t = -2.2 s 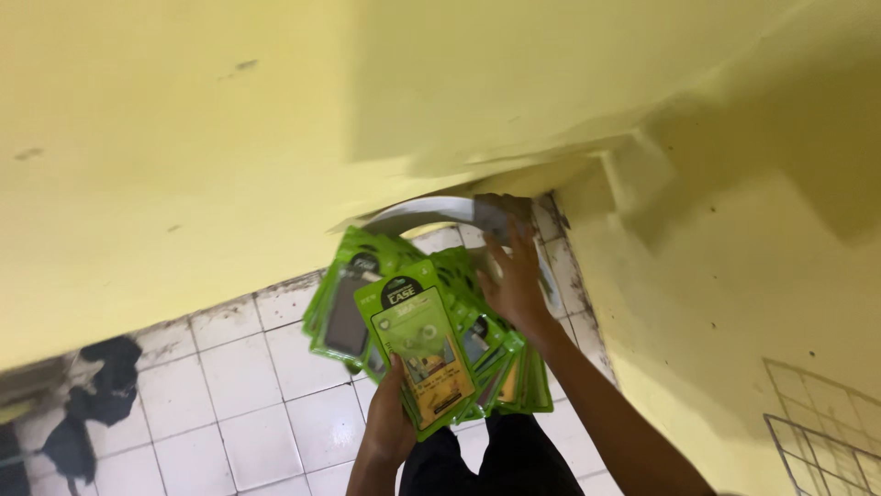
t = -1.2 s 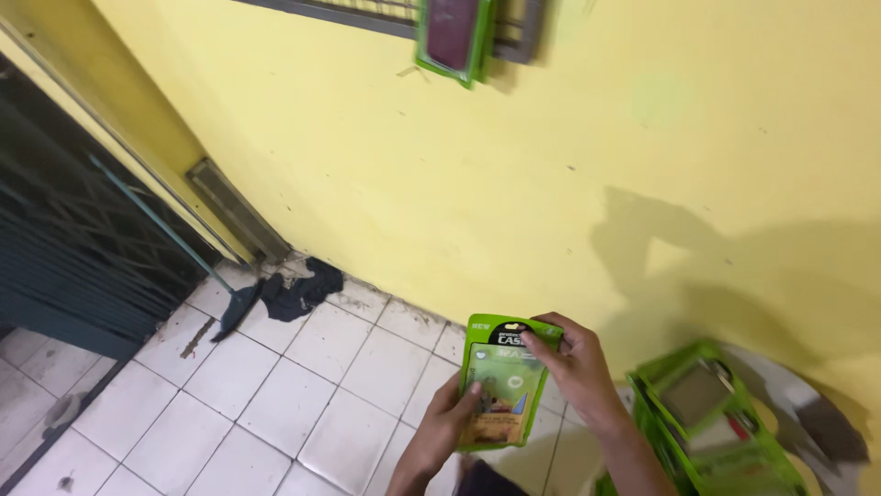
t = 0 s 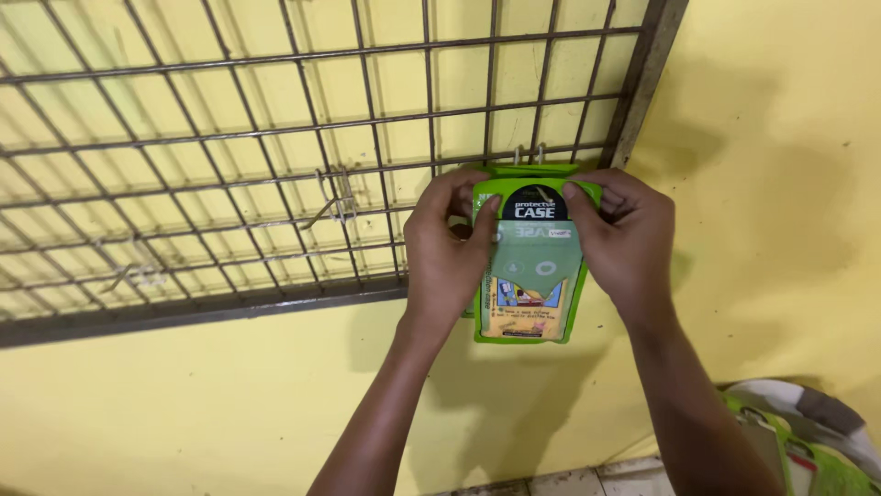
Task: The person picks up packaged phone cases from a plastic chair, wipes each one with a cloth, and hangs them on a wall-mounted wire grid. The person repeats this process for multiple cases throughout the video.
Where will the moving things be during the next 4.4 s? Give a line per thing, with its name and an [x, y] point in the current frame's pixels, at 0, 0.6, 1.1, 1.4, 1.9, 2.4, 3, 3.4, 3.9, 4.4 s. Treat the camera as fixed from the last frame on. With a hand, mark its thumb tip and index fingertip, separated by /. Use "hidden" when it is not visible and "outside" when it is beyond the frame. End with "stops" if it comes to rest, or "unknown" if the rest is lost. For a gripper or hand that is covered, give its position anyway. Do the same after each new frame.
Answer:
green packaged cartoon phone case: [531, 262] [502, 242] [492, 236] [499, 245] [502, 248] [502, 248] hidden hidden hidden hidden
green packaged dark gray phone case: [761, 446] [761, 446] [761, 446] [761, 446] [761, 446] [761, 446] [761, 446] [761, 446] [767, 413] [840, 435]
left hand: [498, 202]/[487, 173] [475, 197]/[454, 156] [464, 198]/[440, 145] [467, 209]/[451, 163] [462, 331]/[436, 292] outside/[635, 477] [776, 478]/[744, 450] [778, 458]/[720, 401] [795, 458]/[746, 413] [845, 434]/[821, 435]
right hand: [566, 184]/[563, 181] [541, 189]/[567, 172] [531, 193]/[551, 146] [529, 198]/[545, 158] [604, 328]/[613, 291] outside outside outside [854, 462]/[832, 453] [829, 389]/[815, 378]

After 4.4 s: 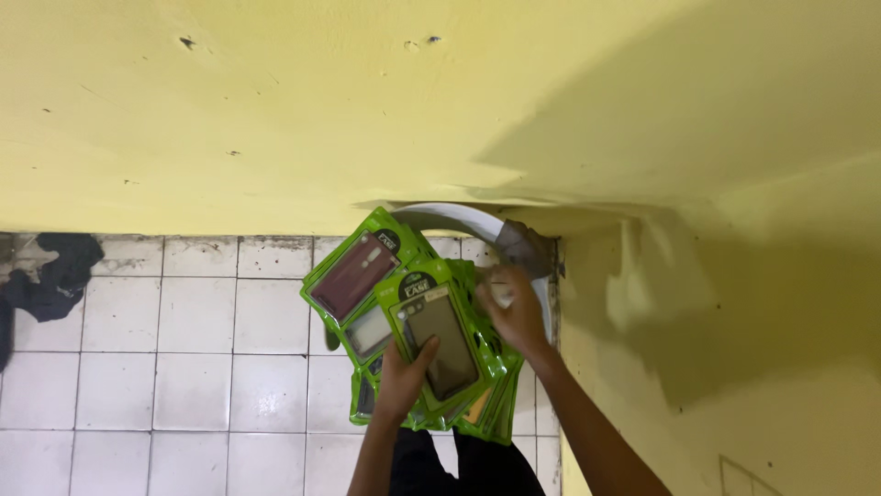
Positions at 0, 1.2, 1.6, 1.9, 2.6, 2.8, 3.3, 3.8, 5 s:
green packaged dark gray phone case: [435, 338] [227, 466] outside outside outside outside outside outside outside
dark brown wiping cloth: [524, 248] [223, 474] outside outside outside outside outside outside [409, 460]
left hand: [435, 339]/[429, 331] outside/[237, 451] outside outside outside outside outside outside outside
right hand: [479, 288]/[490, 270] outside outside outside outside outside outside outside [430, 445]/[453, 455]

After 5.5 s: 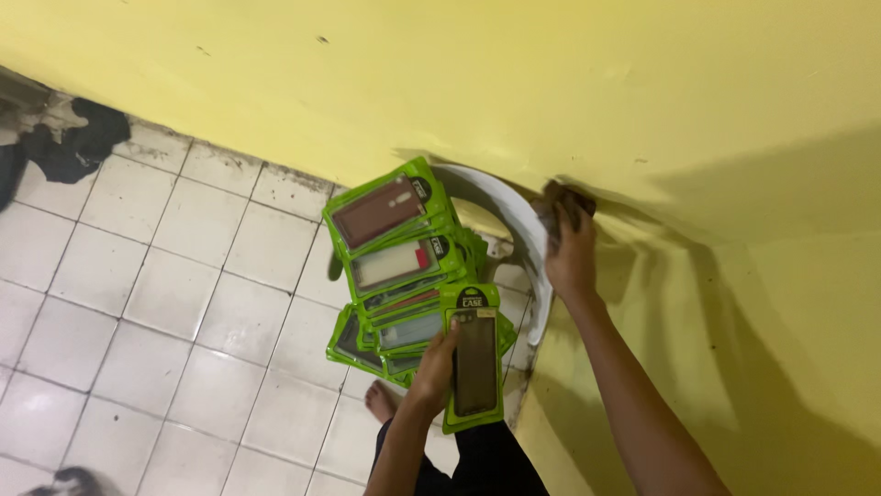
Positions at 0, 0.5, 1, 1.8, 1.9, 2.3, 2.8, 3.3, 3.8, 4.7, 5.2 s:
green packaged dark gray phone case: [472, 358] [454, 350] [339, 374] [37, 435] outside outside outside outside outside outside outside
dark brown wiping cloth: [566, 205] [545, 218] [547, 245] stops
left hand: [452, 321]/[458, 326] [424, 313]/[448, 313] [296, 347]/[327, 336] outside/[5, 446] outside outside outside outside outside outside [29, 199]/[57, 208]
right hand: [549, 234]/[557, 201] [515, 275]/[525, 240] [347, 342]/[351, 333] [63, 392]/[75, 394] [19, 368]/[35, 372] outside outside outside outside [9, 56]/[11, 64] [142, 387]/[128, 355]

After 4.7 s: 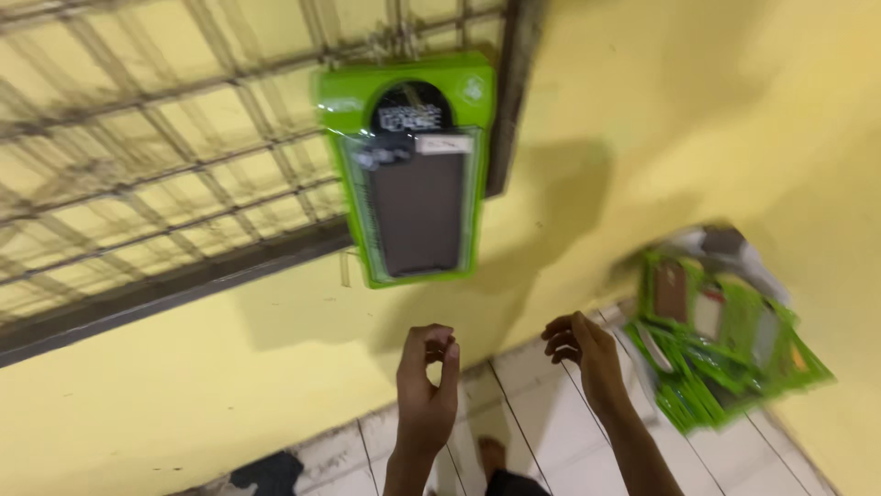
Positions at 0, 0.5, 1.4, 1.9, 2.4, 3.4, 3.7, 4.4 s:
green packaged maroon phone case: [670, 289] [670, 289] [670, 289] [678, 275] [699, 270] [784, 283] [796, 288] [854, 338]
dark brown wiping cloth: [721, 241] [721, 241] [721, 241] [721, 241] [721, 241] [741, 229] [746, 227] [812, 252]
left hand: [453, 344]/[448, 331] [590, 421]/[594, 419] [723, 319]/[687, 292] [702, 313]/[661, 273] [721, 300]/[687, 269] [787, 279]/[765, 280] [794, 284]/[775, 284] [799, 290]/[802, 277]
right hand: [578, 314]/[551, 330] [786, 488]/[723, 492] outside/[876, 400] [856, 324]/[830, 351] [826, 292]/[811, 319] [746, 252]/[745, 214] [757, 230]/[755, 199] [864, 299]/[838, 251]

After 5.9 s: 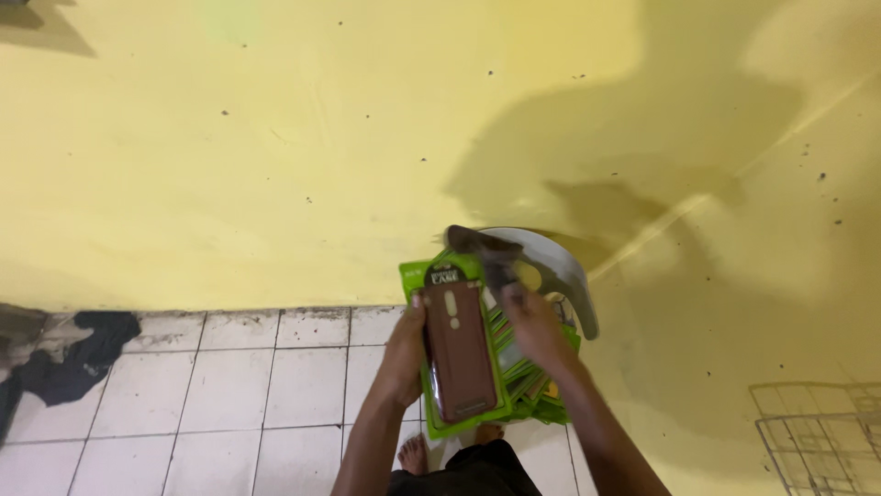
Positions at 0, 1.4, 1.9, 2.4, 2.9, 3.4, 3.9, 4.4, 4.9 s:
green packaged maroon phone case: [457, 347] [456, 373] [443, 303] [490, 300] [497, 333] [457, 368] [448, 373] [455, 371] [415, 404]
dark brown wiping cloth: [486, 256] [436, 288] [457, 311] [507, 332] [516, 303] [504, 292] [490, 295] [485, 294] [486, 315]
left hand: [414, 301]/[442, 297] [411, 301]/[453, 282] [410, 263]/[455, 258] [458, 270]/[506, 265] [464, 295]/[498, 292] [418, 335]/[450, 331] [409, 339]/[440, 335] [423, 339]/[451, 336] [385, 369]/[407, 353]
right hand: [506, 292]/[508, 283] [413, 316]/[444, 243] [433, 397]/[428, 321] [518, 410]/[498, 345] [540, 367]/[520, 306] [507, 308]/[507, 285] [485, 342]/[480, 301] [479, 342]/[480, 303] [440, 375]/[440, 349]

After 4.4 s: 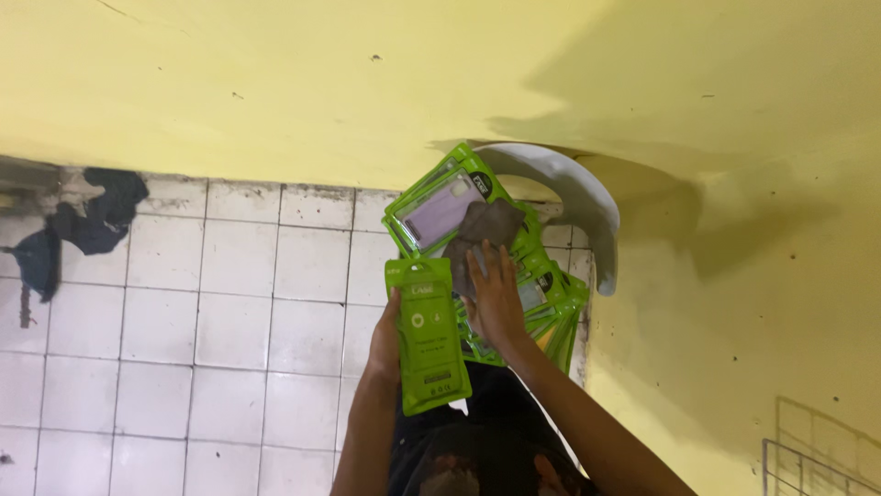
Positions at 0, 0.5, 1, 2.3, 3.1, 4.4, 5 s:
green packaged maroon phone case: [427, 333] [365, 381] [153, 404] outside outside outside outside
dark brown wiping cloth: [483, 240] [476, 267] stops
left hand: [394, 295]/[431, 291] [332, 342]/[365, 318] [87, 418]/[46, 381] outside outside outside outside
right hand: [465, 296]/[473, 253] [386, 368]/[394, 333] [200, 364]/[205, 369] outside outside outside outside

